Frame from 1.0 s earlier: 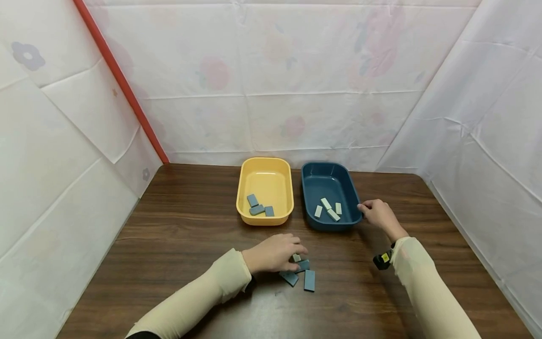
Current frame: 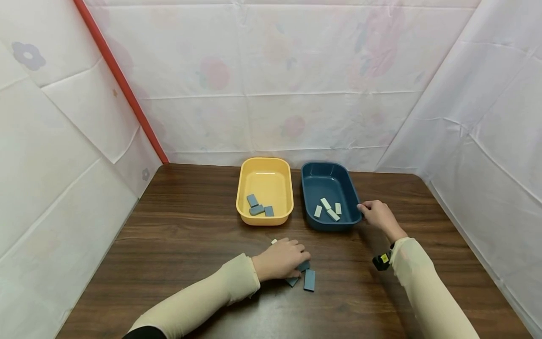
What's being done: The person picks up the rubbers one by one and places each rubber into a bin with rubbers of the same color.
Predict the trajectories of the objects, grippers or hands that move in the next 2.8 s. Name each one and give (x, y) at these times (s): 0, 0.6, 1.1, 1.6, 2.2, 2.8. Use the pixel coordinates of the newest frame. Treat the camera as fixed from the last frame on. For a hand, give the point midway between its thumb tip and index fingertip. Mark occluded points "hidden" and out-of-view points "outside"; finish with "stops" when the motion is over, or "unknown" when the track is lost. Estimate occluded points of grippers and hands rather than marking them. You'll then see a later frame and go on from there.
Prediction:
blue-gray rubber: (303, 266) (303, 265) (303, 262) (302, 241) (287, 213) (267, 193)
left hand: (298, 270) (297, 269) (294, 265) (295, 243) (279, 214) (260, 195)

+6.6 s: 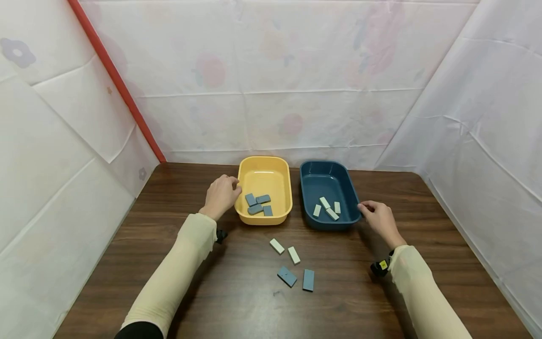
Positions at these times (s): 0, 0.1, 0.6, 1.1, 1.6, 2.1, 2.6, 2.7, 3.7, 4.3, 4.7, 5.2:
white rubber: (294, 254) (294, 254) (294, 254) (294, 254) (294, 254) (294, 254) (294, 254) (294, 254) (294, 254) (292, 253) (291, 253) (296, 235)
right hand: (353, 205) (353, 205) (353, 205) (354, 205) (346, 199) (327, 202) (306, 214) (301, 217) (280, 253) (279, 257) (279, 257) (285, 236)

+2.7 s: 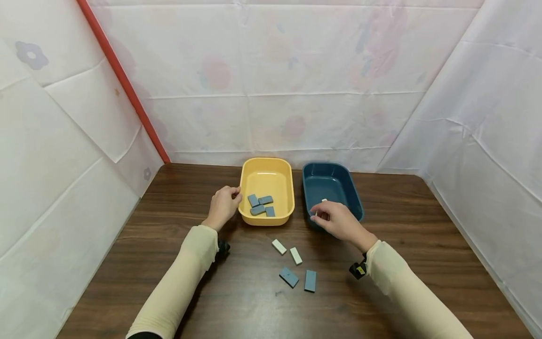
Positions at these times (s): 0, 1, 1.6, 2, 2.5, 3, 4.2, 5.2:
white rubber: (296, 255) (296, 255) (293, 254) (293, 253) (298, 236) (314, 205) (332, 198) (331, 199)
right hand: (304, 217) (282, 253) (281, 257) (281, 258) (287, 236) (303, 206) (324, 196) (323, 196)

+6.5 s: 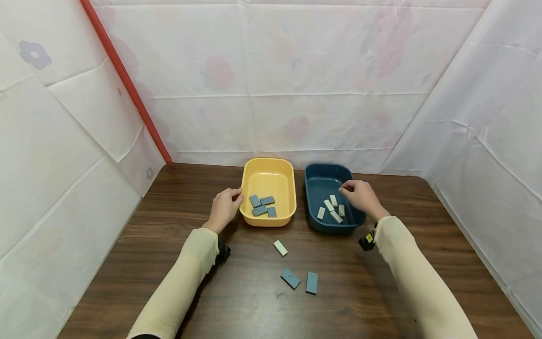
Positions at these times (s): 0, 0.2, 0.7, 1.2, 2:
right hand: (334, 190) (338, 192) (349, 197) (356, 204) (356, 209)

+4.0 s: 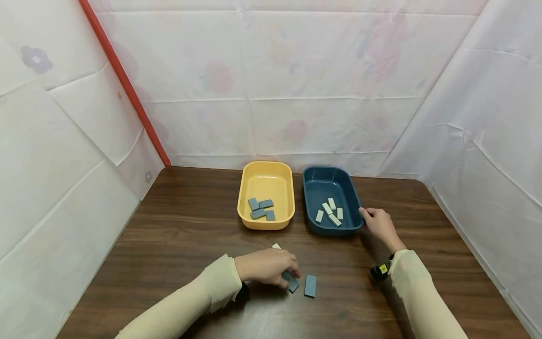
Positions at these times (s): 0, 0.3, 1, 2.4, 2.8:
blue-gray rubber: (290, 282) (292, 283) (291, 284) (279, 220) (275, 205)
left hand: (287, 284) (285, 289) (282, 288) (275, 223) (271, 208)

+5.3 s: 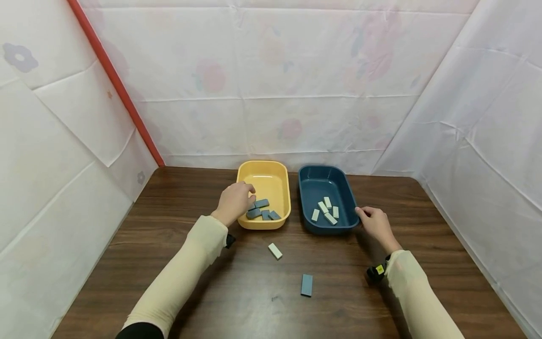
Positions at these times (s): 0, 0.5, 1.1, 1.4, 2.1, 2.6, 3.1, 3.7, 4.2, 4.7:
left hand: (247, 196) (235, 192) (230, 194) stops
right hand: (350, 211) (350, 211) (351, 210) (350, 211) (340, 200) (312, 207) (285, 224) (271, 246) (267, 250) (263, 253)

